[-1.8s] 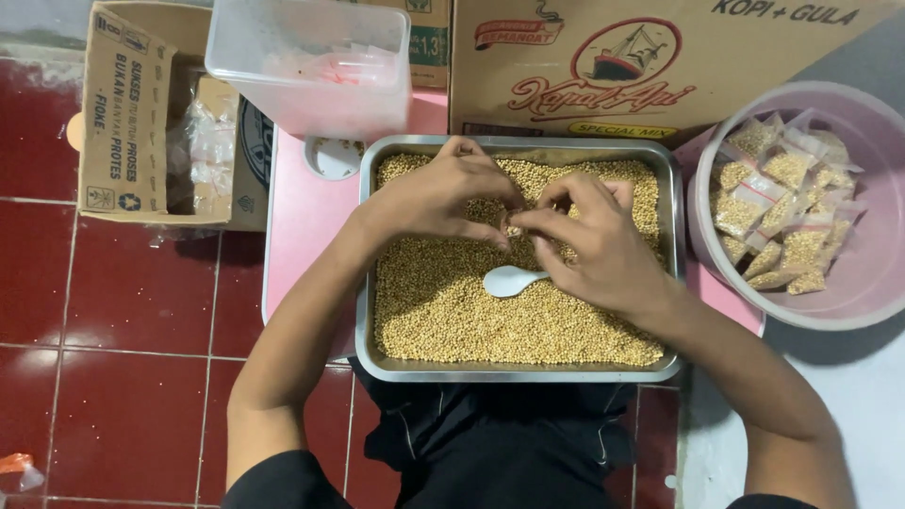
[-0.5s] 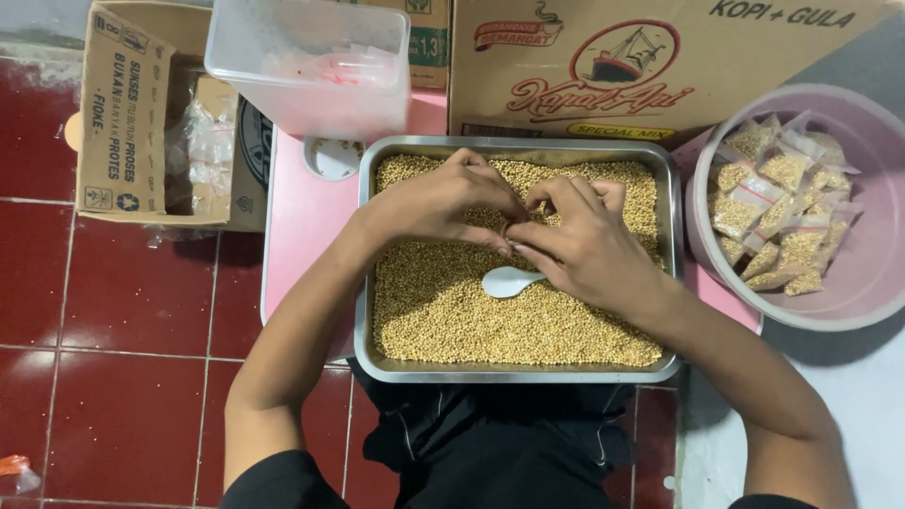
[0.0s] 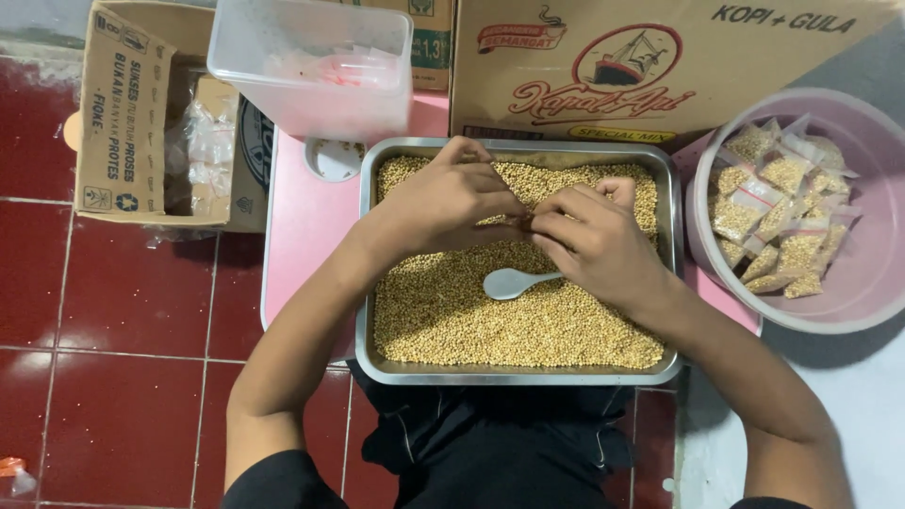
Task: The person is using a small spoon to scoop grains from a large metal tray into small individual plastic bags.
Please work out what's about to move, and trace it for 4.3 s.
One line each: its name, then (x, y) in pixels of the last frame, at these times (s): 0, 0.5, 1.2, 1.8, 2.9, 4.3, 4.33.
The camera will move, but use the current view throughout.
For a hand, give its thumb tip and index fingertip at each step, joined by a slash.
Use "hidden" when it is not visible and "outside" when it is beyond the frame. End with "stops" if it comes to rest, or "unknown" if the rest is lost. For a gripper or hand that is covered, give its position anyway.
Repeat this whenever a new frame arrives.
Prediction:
left hand: (521, 236)/(517, 214) (523, 231)/(513, 216) (519, 220)/(517, 211) (521, 221)/(513, 219) (283, 31)/(302, 29) (265, 44)/(260, 38) (266, 43)/(261, 39)
right hand: (532, 235)/(532, 229) (538, 219)/(537, 228) (538, 220)/(534, 205) (555, 226)/(542, 223) (581, 259)/(577, 252) (574, 252)/(569, 252) (574, 253)/(568, 253)

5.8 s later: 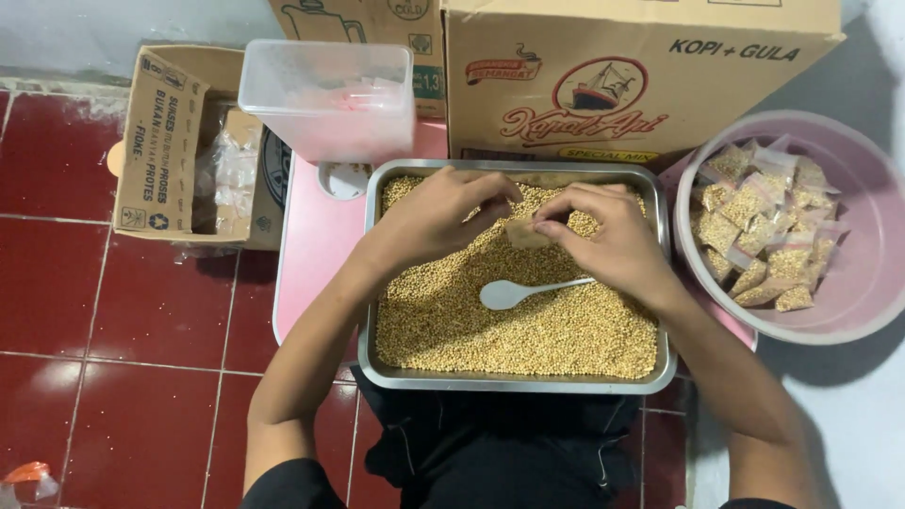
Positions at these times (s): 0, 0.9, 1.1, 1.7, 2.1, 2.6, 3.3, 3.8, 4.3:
small clear zip bag: (526, 232) (515, 257) (509, 251) (503, 247) (510, 250) (513, 250) (504, 236) (477, 202) (481, 194)
left hand: (505, 212)/(512, 201) (518, 288)/(545, 226) (516, 285)/(542, 218) (516, 272)/(540, 214) (523, 274)/(540, 229) (521, 276)/(527, 246) (517, 262)/(529, 224) (497, 223)/(489, 183) (499, 209)/(484, 180)
right hand: (545, 230)/(538, 223) (536, 248)/(536, 239) (531, 242)/(526, 230) (529, 252)/(523, 246) (514, 255)/(518, 251) (508, 263)/(510, 251) (562, 263)/(562, 256) (545, 302)/(552, 294) (548, 296)/(553, 288)

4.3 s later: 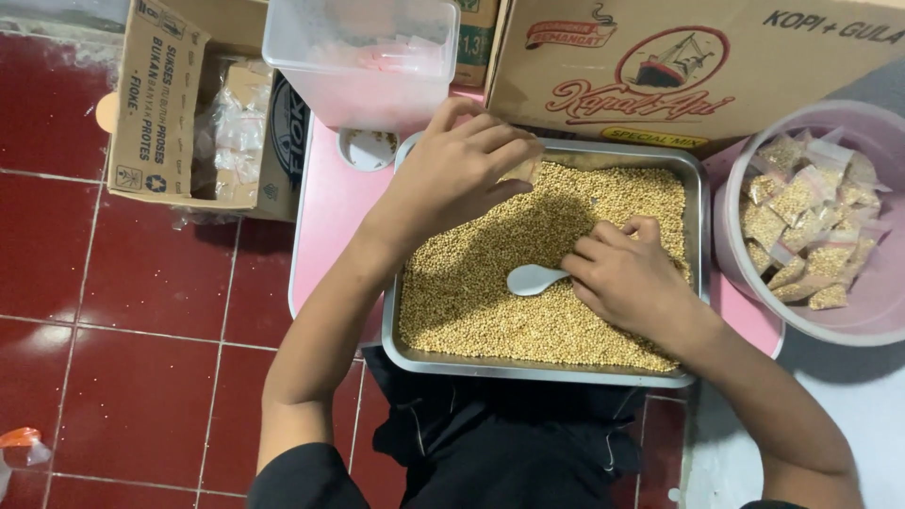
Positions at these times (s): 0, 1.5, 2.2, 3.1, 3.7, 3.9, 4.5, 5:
white plastic spoon: (549, 276) (584, 225) (594, 215) (620, 229) (553, 276) stops
small clear zip bag: (519, 167) (512, 189) (526, 210) (536, 203) (549, 238) stops
left hand: (537, 185)/(525, 152) (514, 211)/(519, 178) (536, 235)/(546, 209) (529, 234)/(551, 195) (540, 256)/(561, 229) stops
right hand: (572, 280)/(577, 272) (636, 246)/(618, 231) (661, 226)/(627, 196) (691, 234)/(653, 208) (554, 252)/(548, 236) (553, 247)/(551, 235) (548, 246)/(547, 238) (542, 253)/(548, 244)

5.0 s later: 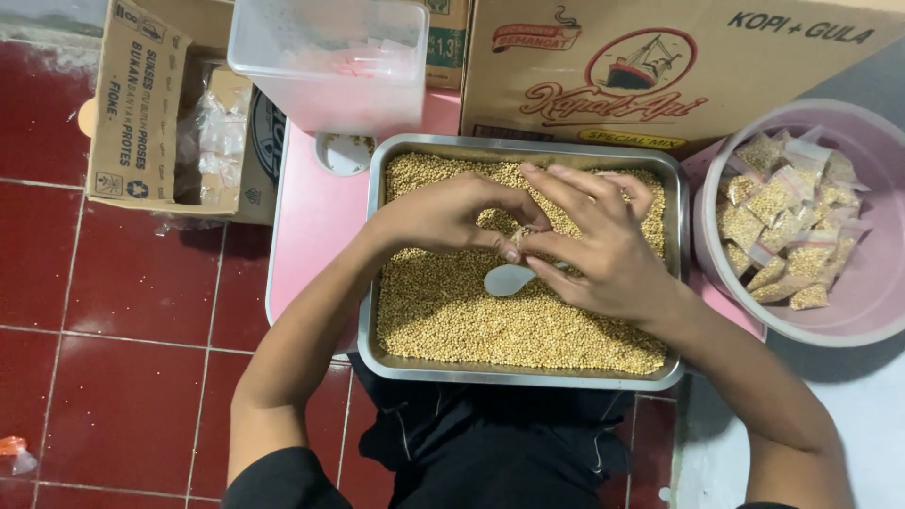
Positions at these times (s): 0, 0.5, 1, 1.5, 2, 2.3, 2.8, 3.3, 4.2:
small clear zip bag: (523, 240) (526, 243) (527, 244) (527, 244) (533, 228) (540, 222) (544, 223) hidden hidden
left hand: (517, 258)/(536, 231) (519, 263)/(538, 235) (519, 265)/(538, 236) (520, 265)/(544, 228) (530, 236)/(527, 217) (531, 224)/(529, 211) (533, 219)/(526, 213) (532, 214)/(535, 192) (294, 52)/(312, 36)
right hand: (519, 252)/(525, 243) (523, 249)/(530, 236) (520, 254)/(524, 247) (531, 249)/(534, 245) (542, 235)/(537, 224) (546, 226)/(545, 215) (554, 230)/(548, 223) (853, 210)/(849, 184) (579, 269)/(573, 263)

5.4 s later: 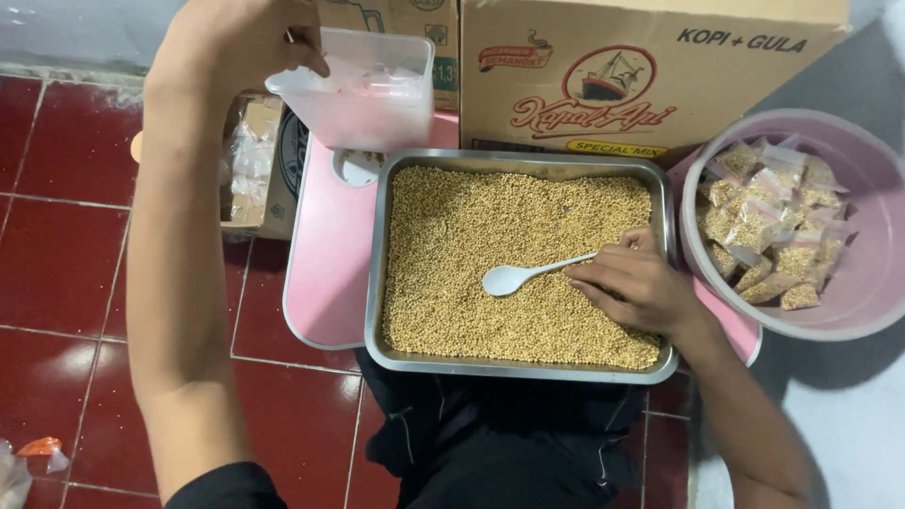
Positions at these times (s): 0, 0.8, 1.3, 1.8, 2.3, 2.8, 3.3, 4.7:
small clear zip bag: hidden (554, 177) (526, 199) (527, 222) (520, 209) (530, 232) (527, 224) (500, 165)
left hand: (311, 64)/(313, 48) (526, 217)/(538, 147) (526, 210)/(524, 203) (541, 251)/(527, 205) (532, 233)/(524, 198) (536, 248)/(535, 223) (532, 241)/(540, 216) (513, 191)/(511, 147)
right hand: (575, 281)/(566, 277) (540, 201)/(550, 182) (545, 203)/(544, 191) (534, 214)/(552, 234) (562, 211)/(544, 203) (532, 231)/(533, 231) (544, 250)/(541, 227) (489, 175)/(479, 158)

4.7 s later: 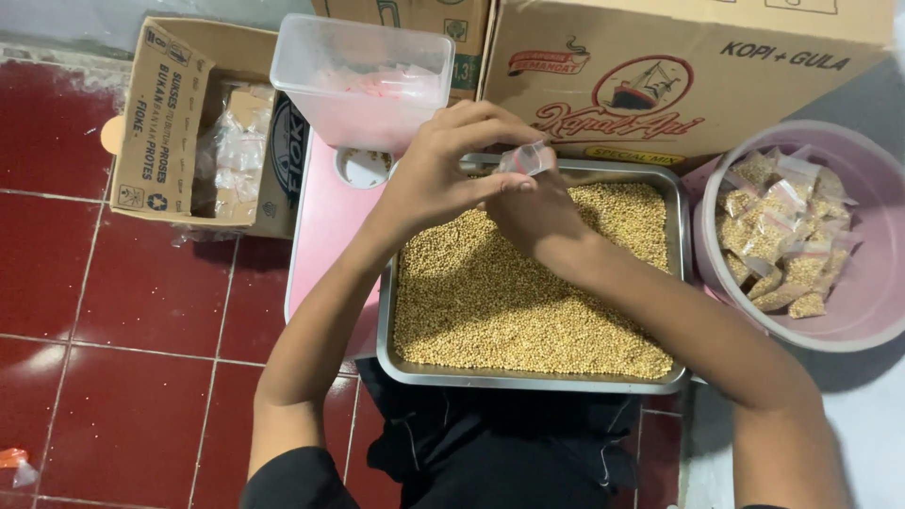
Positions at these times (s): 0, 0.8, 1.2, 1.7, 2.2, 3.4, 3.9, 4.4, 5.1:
white plastic spoon: hidden (585, 244) (593, 221) (593, 215) (594, 215) (546, 277) stops
small clear zip bag: (525, 161) (522, 198) (521, 214) (523, 213) (526, 216) (539, 245) (536, 250) (544, 238) (554, 229)
left hand: (536, 190)/(538, 143) (521, 223)/(532, 188) (523, 242)/(537, 208) (529, 235)/(535, 212) (535, 241)/(538, 207) (536, 269)/(549, 240) (534, 270)/(547, 242) (536, 253)/(546, 218) (538, 232)/(533, 225)
right hand: (499, 170)/(489, 151) (618, 254)/(616, 250) (621, 226)/(622, 211) (629, 218)/(625, 195) (616, 215)/(616, 190) (551, 259)/(541, 241) (543, 261)/(542, 248) (556, 247)/(556, 242) (563, 237)/(557, 221)

